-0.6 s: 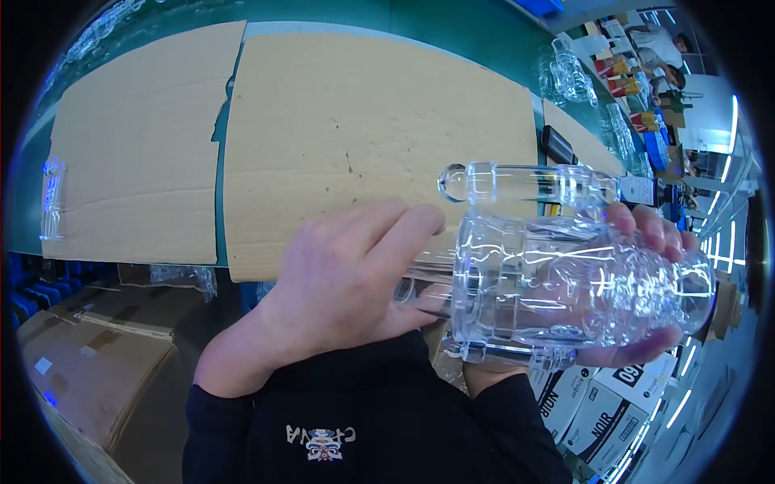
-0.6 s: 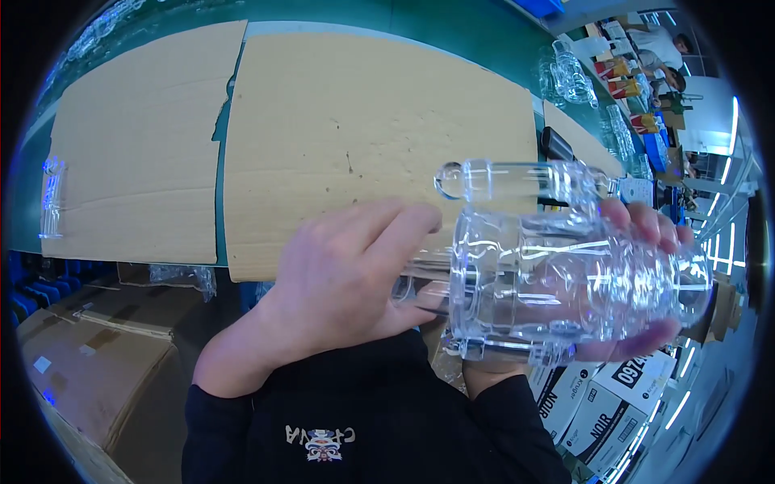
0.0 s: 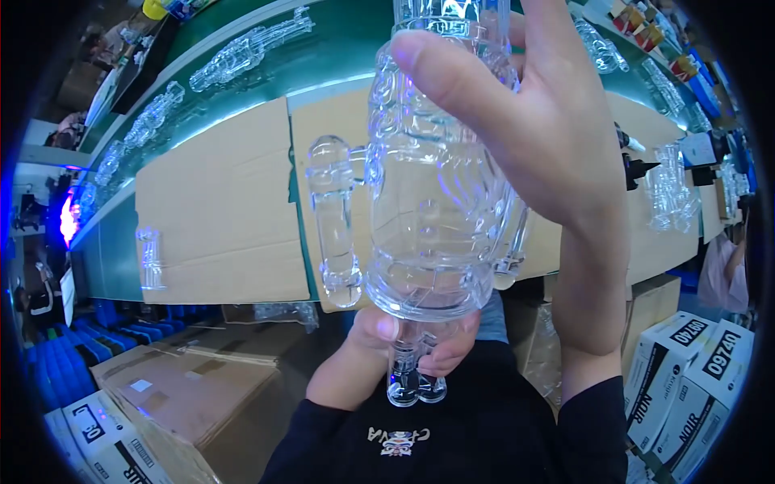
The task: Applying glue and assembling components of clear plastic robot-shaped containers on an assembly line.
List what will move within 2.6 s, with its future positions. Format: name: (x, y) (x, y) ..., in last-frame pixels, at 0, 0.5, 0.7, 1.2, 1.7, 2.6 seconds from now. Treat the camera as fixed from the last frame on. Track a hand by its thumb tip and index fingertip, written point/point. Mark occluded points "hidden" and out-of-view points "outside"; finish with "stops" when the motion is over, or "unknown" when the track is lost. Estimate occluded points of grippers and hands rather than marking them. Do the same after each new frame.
clear plastic robot-shaped container: (434, 206) (450, 204) (464, 214) (450, 196) (514, 147) (400, 37)
left hand: (389, 330)/(475, 316) (394, 348)/(477, 305) (437, 350)/(480, 289) (397, 308)/(473, 299) (495, 266)/(486, 203) (173, 258)/(155, 257)
right hand: (415, 45)/outside (433, 54)/(447, 1) (485, 62)/outside (447, 64)/(483, 12) (581, 47)/outside (378, 54)/(345, 30)

